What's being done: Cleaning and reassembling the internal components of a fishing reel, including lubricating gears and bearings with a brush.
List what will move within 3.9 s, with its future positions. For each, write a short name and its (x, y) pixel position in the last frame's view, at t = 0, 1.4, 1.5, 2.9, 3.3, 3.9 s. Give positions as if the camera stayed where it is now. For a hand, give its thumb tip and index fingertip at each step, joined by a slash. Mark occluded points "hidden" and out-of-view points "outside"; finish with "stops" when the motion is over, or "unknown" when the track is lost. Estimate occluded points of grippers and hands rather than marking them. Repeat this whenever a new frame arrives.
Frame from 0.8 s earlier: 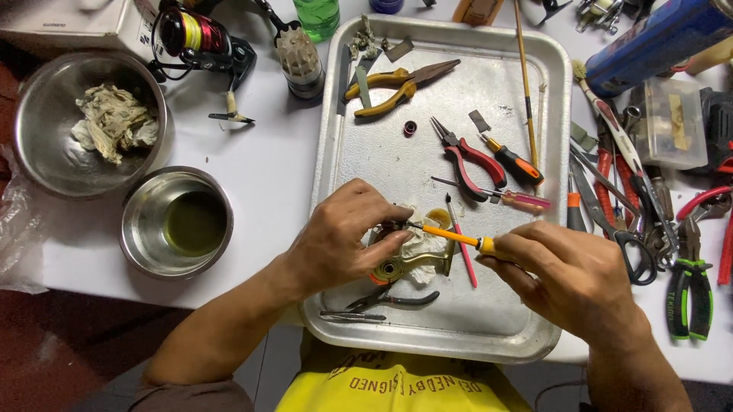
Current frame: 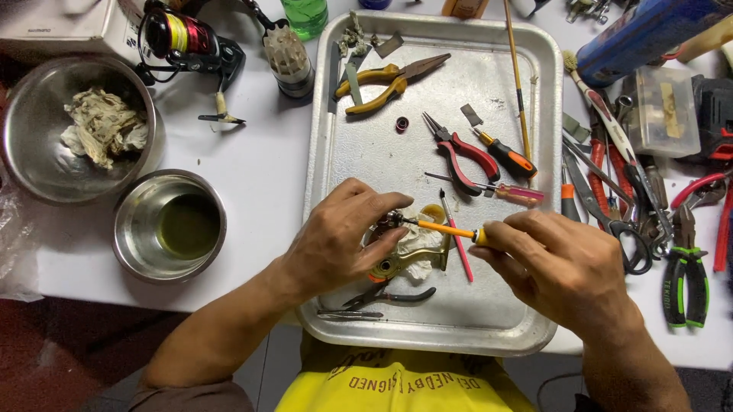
left hand: (407, 234)/(407, 200) (408, 238)/(412, 206) (410, 239)/(413, 206) (412, 239)/(416, 208) (413, 239)/(417, 207) (413, 237)/(422, 206)
right hand: (472, 250)/(484, 232) (466, 249)/(483, 228) (471, 245)/(481, 220) (479, 236)/(487, 238) (476, 241)/(486, 236) (462, 255)/(465, 227)

